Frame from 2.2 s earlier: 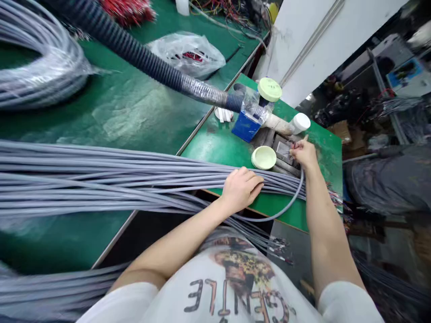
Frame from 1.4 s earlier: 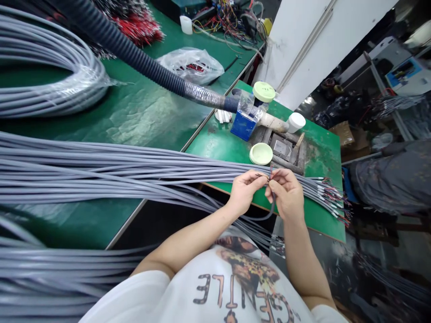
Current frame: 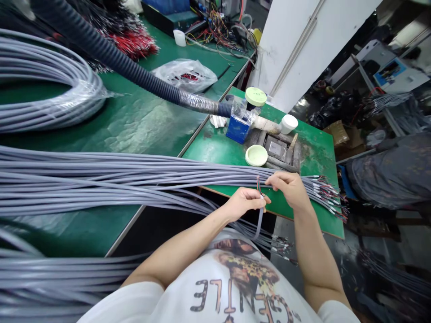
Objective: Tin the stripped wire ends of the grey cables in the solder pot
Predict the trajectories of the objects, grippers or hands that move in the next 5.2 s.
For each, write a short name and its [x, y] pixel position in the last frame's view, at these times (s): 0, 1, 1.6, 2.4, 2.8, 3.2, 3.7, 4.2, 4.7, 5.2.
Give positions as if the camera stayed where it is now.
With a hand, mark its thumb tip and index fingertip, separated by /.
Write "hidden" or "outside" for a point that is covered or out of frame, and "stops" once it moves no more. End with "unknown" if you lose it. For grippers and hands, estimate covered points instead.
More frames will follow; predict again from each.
grey cable with stripped wire ends: [259, 224] [261, 222] [290, 203] [277, 197] [289, 191] [279, 186] [277, 183] [295, 221] [278, 216] [271, 215]
left hand: [267, 203]/[266, 207] [256, 186]/[260, 187] [238, 167]/[240, 162] [237, 166]/[239, 163] [237, 165]/[238, 163] [237, 167]/[239, 164] [238, 165]/[239, 163] [266, 187]/[271, 187] [274, 205]/[274, 211] [269, 199]/[270, 210]
right hand: [268, 178]/[265, 183] [269, 204]/[262, 197] [289, 154]/[283, 150] [268, 148]/[264, 147] [295, 141]/[289, 139] [297, 140]/[295, 140] [295, 139]/[292, 139] [282, 204]/[281, 194] [273, 216]/[271, 218] [266, 216]/[268, 225]

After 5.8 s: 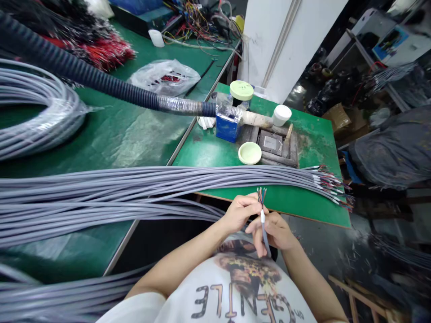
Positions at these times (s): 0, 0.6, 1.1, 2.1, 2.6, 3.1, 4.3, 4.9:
grey cable with stripped wire ends: [266, 242] [266, 237] [261, 231] [264, 223] [263, 214] [274, 208] [281, 201] [270, 214]
left hand: [261, 205]/[265, 212] [257, 199]/[255, 198] [254, 189]/[254, 190] [255, 192]/[253, 195] [254, 192]/[252, 194] [257, 182]/[258, 183] [252, 180]/[253, 179] [258, 188]/[260, 183]
right hand: [262, 224]/[250, 239] [260, 216]/[255, 228] [251, 214]/[251, 225] [263, 201]/[253, 209] [259, 189]/[259, 196] [272, 171]/[275, 177] [277, 142]/[281, 146] [264, 179]/[262, 163]

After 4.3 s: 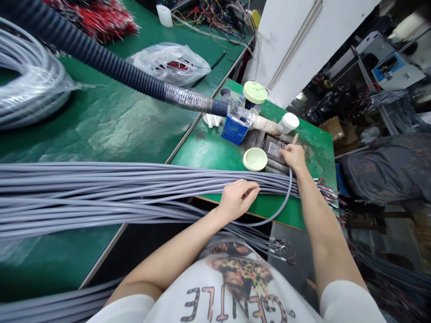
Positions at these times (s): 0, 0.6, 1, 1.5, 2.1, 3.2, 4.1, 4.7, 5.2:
grey cable with stripped wire ends: [279, 211] [275, 229] [286, 241] hidden hidden hidden hidden hidden hidden
grey cable with stripped wire ends: hidden hidden hidden hidden [299, 230] [265, 264] [266, 269] [265, 278] [277, 229]
left hand: [258, 190]/[259, 189] [264, 200]/[265, 194] [270, 209]/[270, 205] [267, 194]/[269, 187] [285, 234]/[280, 228] [278, 212]/[272, 212] [270, 224]/[270, 220] [274, 230]/[271, 230] [278, 224]/[274, 220]
right hand: [281, 150]/[285, 155] [273, 193]/[270, 174] [288, 200]/[284, 182] [319, 254]/[320, 250] [357, 234]/[344, 215] [272, 232]/[269, 243] [268, 242]/[261, 246] [269, 243]/[262, 250] [268, 229]/[279, 219]

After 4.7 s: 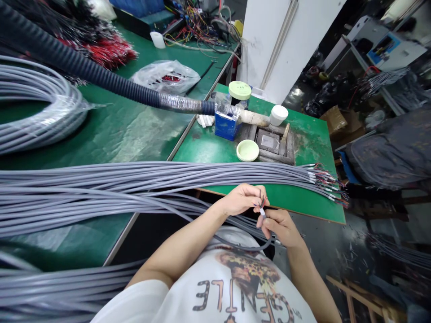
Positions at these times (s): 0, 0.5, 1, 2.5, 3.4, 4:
grey cable with stripped wire ends: [259, 249] [270, 207] [266, 217] [255, 204] [265, 195] [272, 187]
left hand: [262, 204]/[262, 207] [269, 202]/[266, 199] [268, 192]/[264, 195] [250, 170]/[249, 171] [247, 176]/[247, 172] [247, 176]/[248, 171]
right hand: [263, 220]/[258, 229] [261, 208]/[272, 199] [272, 195]/[270, 199] [254, 168]/[257, 177] [245, 147]/[248, 151] [270, 135]/[276, 143]

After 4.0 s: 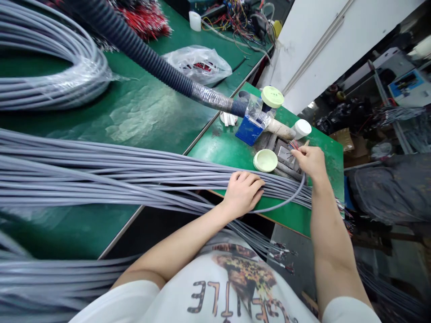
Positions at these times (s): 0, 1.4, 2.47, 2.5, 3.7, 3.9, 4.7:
grey cable with stripped wire ends: [283, 204] [281, 209] [284, 197] [284, 197] [281, 218] [270, 230] [271, 243]
left hand: [263, 190]/[264, 184] [264, 194]/[266, 184] [263, 193]/[265, 183] [263, 193]/[265, 183] [274, 194]/[272, 180] [279, 197]/[279, 193] [281, 207]/[286, 206]
right hand: [292, 151]/[296, 160] [276, 154]/[282, 164] [299, 151]/[301, 157] [299, 151]/[300, 157] [287, 176]/[286, 185] [278, 190]/[276, 192] [279, 205]/[276, 220]

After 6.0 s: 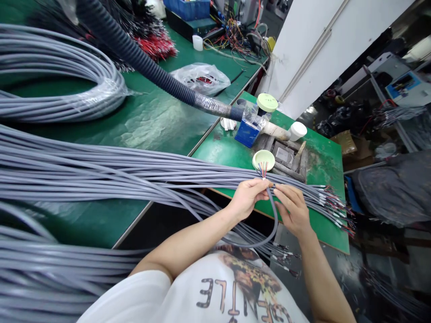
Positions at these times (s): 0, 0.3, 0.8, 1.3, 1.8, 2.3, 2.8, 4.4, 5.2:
grey cable with stripped wire ends: [269, 238] [281, 245] [278, 214] [276, 210] [276, 208] [276, 204] [269, 165] [293, 252] [283, 247]
left hand: [270, 182]/[272, 186] [273, 185]/[277, 183] [283, 297]/[294, 295] [273, 213]/[277, 211] [273, 214]/[276, 212] [275, 213]/[277, 211] [275, 214]/[277, 212] [285, 203]/[288, 201] [286, 216]/[283, 221]
right hand: [279, 203]/[274, 193] [281, 197]/[281, 187] [293, 159]/[286, 158] [285, 155]/[277, 156] [281, 152]/[276, 153] [279, 150]/[275, 152] [305, 137]/[303, 144] [293, 209]/[300, 206] [281, 234]/[278, 232]

